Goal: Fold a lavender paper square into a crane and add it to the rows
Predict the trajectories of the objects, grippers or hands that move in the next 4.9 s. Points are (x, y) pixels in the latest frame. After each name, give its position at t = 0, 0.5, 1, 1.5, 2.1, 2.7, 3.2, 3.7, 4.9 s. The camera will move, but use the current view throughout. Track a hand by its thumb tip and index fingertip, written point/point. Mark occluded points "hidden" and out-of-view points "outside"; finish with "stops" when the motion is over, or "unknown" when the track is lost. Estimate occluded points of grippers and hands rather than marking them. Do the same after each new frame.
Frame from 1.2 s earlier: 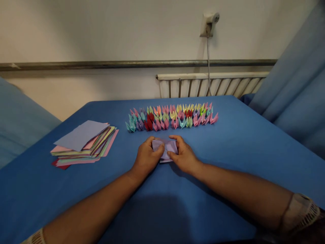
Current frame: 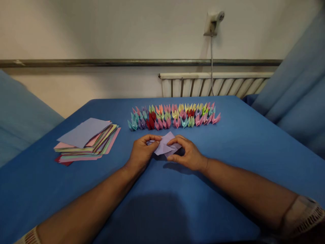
folded lavender origami paper: (167, 144) (170, 143) (168, 144) (164, 143) (166, 167) (167, 160) (168, 157) stops
left hand: (162, 142)/(161, 140) (168, 147)/(167, 143) (165, 142)/(159, 137) (161, 139)/(156, 136) (172, 160)/(171, 154) (168, 157)/(173, 154) (172, 161)/(169, 156) (171, 156)/(172, 153) (171, 157)/(171, 159)
right hand: (168, 158)/(168, 146) (175, 143)/(172, 142) (173, 146)/(173, 138) (171, 143)/(171, 142) (169, 148)/(171, 144) (179, 152)/(178, 152) (187, 158)/(176, 155) (185, 161)/(173, 155) (180, 165)/(177, 153)

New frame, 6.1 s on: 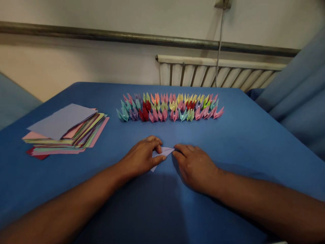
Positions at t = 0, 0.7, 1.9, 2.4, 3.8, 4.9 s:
left hand: (165, 157)/(161, 155) (164, 152)/(161, 156) (161, 156)/(161, 155) (164, 153)/(164, 151) (163, 156)/(164, 156) (153, 168)/(158, 157)
right hand: (180, 162)/(173, 154) (179, 166)/(168, 154) (173, 166)/(176, 145) (173, 166)/(169, 151) (170, 170)/(170, 147) (168, 168)/(173, 146)

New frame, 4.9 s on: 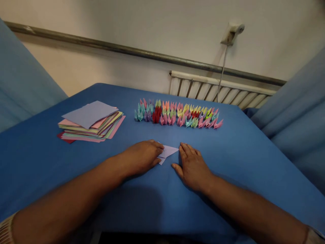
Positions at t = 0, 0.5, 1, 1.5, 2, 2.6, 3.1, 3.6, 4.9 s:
folded lavender origami paper: (167, 152) (161, 152) (164, 152) (168, 150) (167, 147) (171, 140) (174, 147) (172, 143) (178, 146)
left hand: (161, 161)/(165, 154) (157, 149)/(156, 149) unknown
right hand: (173, 163)/(178, 147) (175, 163)/(173, 149) (175, 163)/(174, 149) (175, 161)/(174, 148) (176, 159)/(174, 145) (176, 147)/(176, 149) (179, 145)/(179, 145) (178, 145)/(177, 146) (189, 147)/(185, 145)

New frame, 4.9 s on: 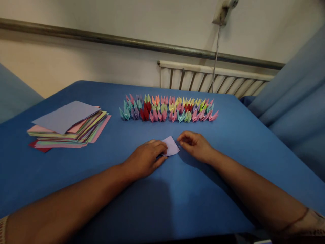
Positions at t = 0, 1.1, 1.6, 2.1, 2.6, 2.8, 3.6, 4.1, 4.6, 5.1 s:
folded lavender origami paper: (170, 146) (168, 145) (168, 145) (168, 154) (167, 151) (167, 152) (168, 149) (169, 153) (170, 154) (165, 154)
left hand: (166, 157)/(167, 156) (164, 155)/(166, 154) (162, 151)/(164, 151) (165, 158)/(168, 156) (166, 160)/(166, 160) (164, 160)/(165, 159) (163, 156)/(165, 157) (165, 160)/(168, 157) stops
right hand: (182, 145)/(178, 143) (177, 150)/(172, 141) (178, 143)/(171, 143) (179, 158)/(170, 155) (172, 153)/(171, 154) (170, 153)/(172, 153) (171, 153)/(173, 146) (176, 153)/(175, 149) (178, 151)/(170, 144) (170, 159)/(164, 152)

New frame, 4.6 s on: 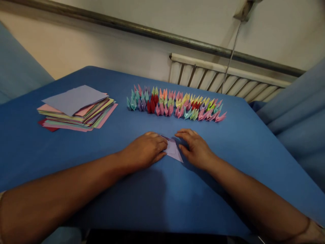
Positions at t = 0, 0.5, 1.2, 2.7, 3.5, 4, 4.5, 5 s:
folded lavender origami paper: (172, 149) (166, 148) (167, 149) (166, 147) (164, 149) (163, 142) (164, 126) (163, 131)
left hand: (167, 154)/(169, 151) (165, 153)/(167, 150) (166, 146)/(166, 147) (162, 148)/(163, 149) (163, 145)/(162, 144) (162, 140)/(168, 133) (162, 129)/(159, 131) (166, 136)/(161, 138)
right hand: (180, 147)/(173, 139) (171, 154)/(166, 146) (171, 145)/(171, 148) (174, 144)/(174, 143) (166, 144)/(170, 141) (165, 139)/(161, 139) (173, 130)/(184, 120) (164, 133)/(168, 138)

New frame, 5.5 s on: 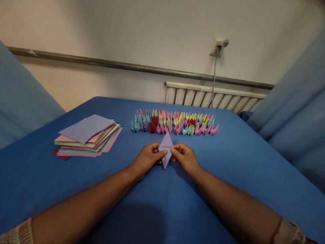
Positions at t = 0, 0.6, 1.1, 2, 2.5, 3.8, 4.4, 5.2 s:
folded lavender origami paper: (167, 148) (169, 151) (169, 153) (169, 151) (167, 152) (168, 150) (168, 151) (162, 143)
left hand: (170, 151)/(168, 151) (168, 149)/(166, 156) (171, 153)/(165, 156) (170, 154)/(170, 152) (168, 148)/(165, 155) (170, 152)/(166, 157) (169, 150)/(169, 148) (160, 142)/(161, 142)

